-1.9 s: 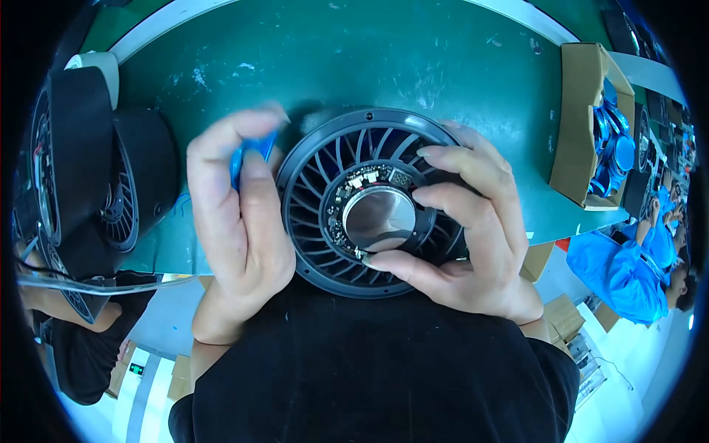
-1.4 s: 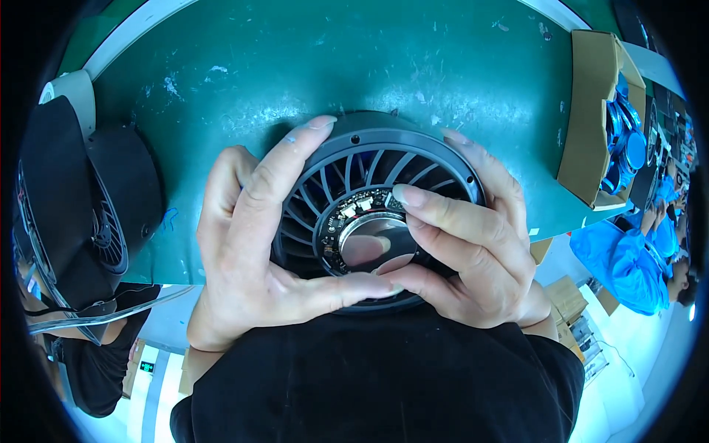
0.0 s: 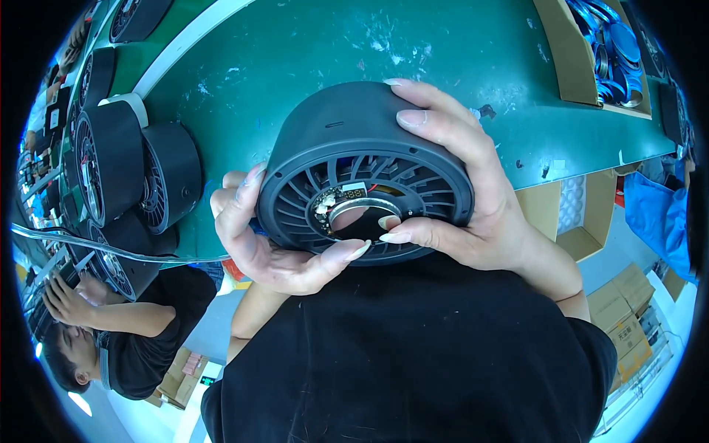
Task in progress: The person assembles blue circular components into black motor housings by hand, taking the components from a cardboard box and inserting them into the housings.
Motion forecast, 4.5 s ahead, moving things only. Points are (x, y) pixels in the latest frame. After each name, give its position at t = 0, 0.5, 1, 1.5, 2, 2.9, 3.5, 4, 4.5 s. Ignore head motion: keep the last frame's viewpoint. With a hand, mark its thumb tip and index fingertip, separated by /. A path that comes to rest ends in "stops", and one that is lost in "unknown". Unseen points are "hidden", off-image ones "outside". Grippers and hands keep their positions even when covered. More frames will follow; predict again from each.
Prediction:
black motor housing: (364, 179) (362, 182) (362, 179) (355, 169) (340, 197) outside hidden hidden hidden
round metal cap: (364, 219) (355, 220) (358, 203) (348, 179) (330, 212) outside hidden hidden hidden
crumpled blue protective film: hidden (259, 223) (257, 193) (259, 179) (248, 167) (230, 149) (263, 131) (258, 126) hidden
left hand: (363, 245)/(250, 171) (360, 231)/(256, 165) (342, 204)/(266, 140) (339, 179)/(275, 125) (336, 163)/(282, 118) (198, 127)/(221, 89) (255, 113)/(247, 77) (244, 111)/(242, 82) (293, 124)/(296, 91)
right hand: (393, 240)/(402, 117) (390, 229)/(396, 111) (386, 225)/(399, 92) (381, 194)/(397, 78) (370, 166)/(385, 77) outside unknown

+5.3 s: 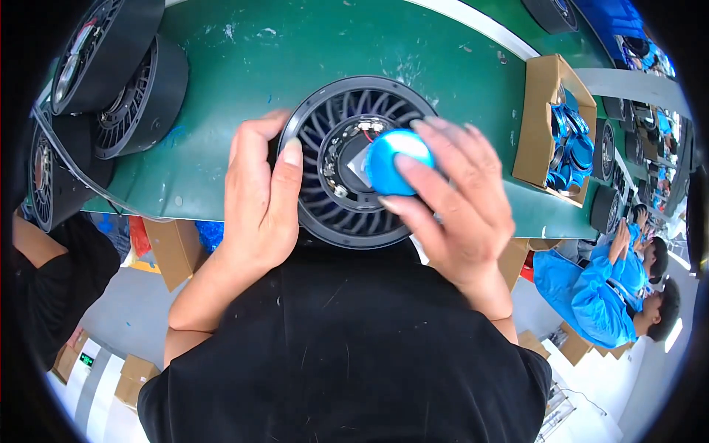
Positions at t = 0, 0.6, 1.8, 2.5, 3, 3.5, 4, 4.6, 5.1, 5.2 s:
black motor housing: (360, 162) (358, 158) (375, 143) (364, 179) (360, 173) (375, 158) (371, 161) (374, 132) outside outside
round metal cap: (399, 163) (375, 165) (379, 157) (376, 175) (374, 171) (385, 164) (376, 163) (381, 133) outside outside
crumpled blue protective film: hidden hidden hidden hidden hidden hidden hidden (275, 174) outside outside
left hand: (295, 144)/(296, 119) (303, 173)/(285, 139) (339, 159)/(357, 112) (369, 160)/(405, 142) (367, 157)/(396, 131) (373, 154)/(388, 140) (295, 154)/(289, 120) (305, 120)/(297, 124) outside outside
right hand: (406, 195)/(423, 154) (387, 205)/(395, 171) (381, 214)/(389, 173) (403, 199)/(400, 176) (411, 197)/(398, 184) (395, 200)/(401, 175) (387, 211)/(370, 176) (456, 43)/(462, 27) outside (531, 1)/(524, 2)

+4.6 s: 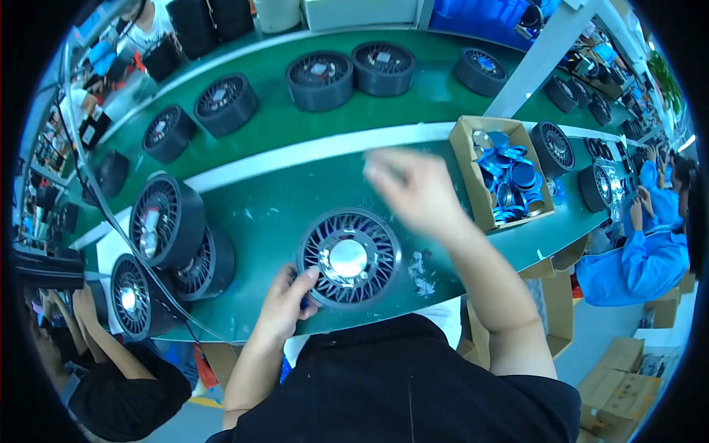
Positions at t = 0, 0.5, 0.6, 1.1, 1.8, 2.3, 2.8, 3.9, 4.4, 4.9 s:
black motor housing: (348, 258) (275, 123) (285, 104) (292, 97) stops
black motor housing: (383, 69) (399, 69) (424, 72) (353, 267) (353, 267) (353, 267) (353, 267) (348, 266) (342, 263) (350, 263)
round metal cap: (348, 258) (272, 113) (283, 95) (284, 88) stops
round metal cap: hidden hidden hidden hidden (516, 163) (352, 241) (367, 237) (370, 262) (354, 260) (354, 262)
crumpled blue protective film: (305, 301) (271, 170) (278, 151) (289, 189) hidden hidden hidden hidden (291, 244) (295, 273)
left hand: (311, 263)/(310, 266) (263, 130)/(275, 146) (268, 114)/(277, 128) (301, 152)/(303, 157) (323, 225)/(315, 209) (336, 238)/(338, 243) (338, 257)/(334, 238) (338, 263)/(337, 226) (333, 248)/(324, 222) (341, 299)/(327, 273)
right hand: (372, 178)/(377, 158) (410, 67)/(413, 71) (428, 79)/(428, 82) (436, 220)/(432, 198) (523, 156)/(517, 150) (361, 238)/(355, 202) (372, 260)/(364, 223) (379, 282)/(367, 250) (365, 276)/(352, 249) (366, 285)/(355, 253)

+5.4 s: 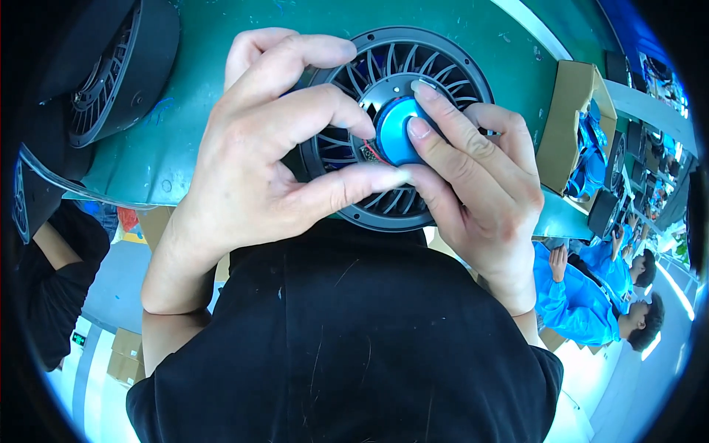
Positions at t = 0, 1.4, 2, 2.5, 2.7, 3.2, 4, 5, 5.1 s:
black motor housing: (397, 130) (407, 133) (414, 127) (400, 126) (397, 128) (379, 123) outside hidden hidden
round metal cap: (407, 131) (413, 125) (422, 127) (409, 127) (406, 130) (385, 120) outside hidden hidden
crumpled blue protective film: hidden hidden hidden (229, 85) (275, 155) hidden hidden hidden hidden
left hand: (366, 172)/(357, 123) (387, 124)/(400, 92) (394, 119)/(399, 104) (294, 69)/(268, 25) (327, 116)/(302, 88) (341, 124)/(310, 99) outside outside (325, 22)/outside
right hand: (413, 171)/(417, 125) (448, 122)/(449, 126) (437, 147)/(445, 135) (415, 178)/(403, 132) (414, 182)/(400, 127) (477, 109)/(490, 58) (615, 15)/(608, 14) (582, 132)/(591, 118) (578, 139)/(585, 124)

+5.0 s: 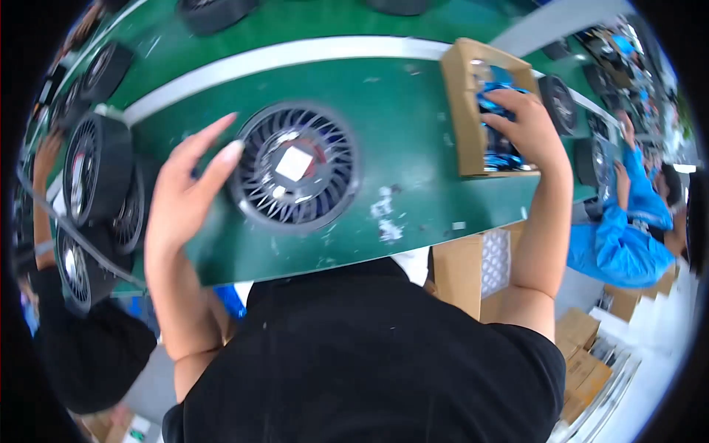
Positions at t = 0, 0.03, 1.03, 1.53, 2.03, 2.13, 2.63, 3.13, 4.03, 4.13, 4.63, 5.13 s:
black motor housing: (294, 166) (294, 168) (308, 220) (303, 230) (303, 230) (303, 230) (291, 224) (291, 225) (298, 232) (298, 232) (295, 234) (313, 226)
round metal cap: hidden hidden (528, 126) (399, 161) (371, 178) (365, 201) (316, 227) (326, 230) (318, 227) (318, 227) (314, 225) (324, 223)
round metal cap: hidden hidden hidden (393, 162) (217, 196) (225, 200) (217, 206) stops
left hand: (231, 143)/(226, 117) (233, 162)/(226, 134) (284, 200)/(269, 158) (366, 193)/(362, 158) (214, 190)/(229, 172) (222, 198)/(216, 184) (283, 228)/(266, 182) (283, 229)/(266, 183) (274, 240)/(304, 218) (273, 240)/(303, 217) (274, 241)/(298, 219) (302, 215)/(302, 205)
right hand: (489, 105)/(490, 86) (492, 114)/(492, 95) (532, 112)/(531, 120) (375, 224)/(409, 196) (392, 174)/(397, 157) (383, 200)/(386, 178) (329, 251)/(319, 217) (335, 258)/(324, 229) (339, 252)/(322, 233) (342, 255)/(323, 240) (347, 241)/(328, 233) (334, 249)/(327, 232)

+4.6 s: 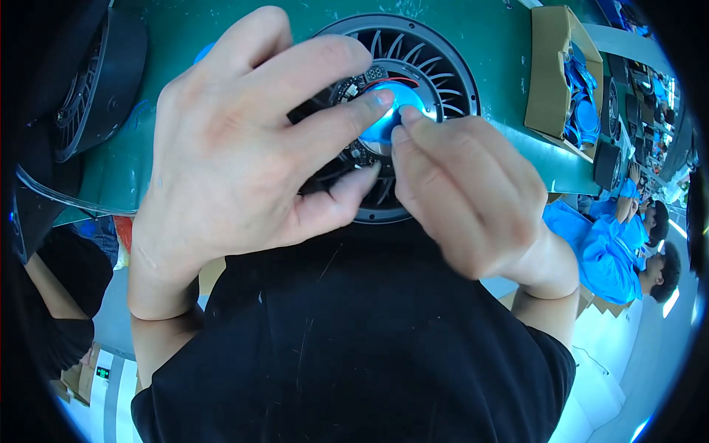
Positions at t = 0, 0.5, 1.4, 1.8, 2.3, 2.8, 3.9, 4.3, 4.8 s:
black motor housing: (382, 119) (392, 116) (390, 121) outside hidden hidden hidden hidden hidden
black motor housing: hidden hidden hidden hidden hidden (408, 78) (412, 76) (415, 62) (422, 58)
round metal cap: (390, 117) (397, 119) (389, 113) outside hidden hidden hidden hidden hidden
round metal cap: (206, 54) (206, 54) (206, 54) (206, 54) (206, 54) (217, 73) (534, 96) (518, 80) (506, 45)
crumpled blue protective film: hidden hidden hidden (246, 29) outside hidden (261, 132) (278, 36) (301, 17)
left hand: (311, 128)/(372, 100) (374, 96)/(388, 79) (326, 152)/(286, 103) outside unknown
right hand: (421, 154)/(411, 135) (394, 161)/(408, 133) (402, 175)/(405, 136) unknown

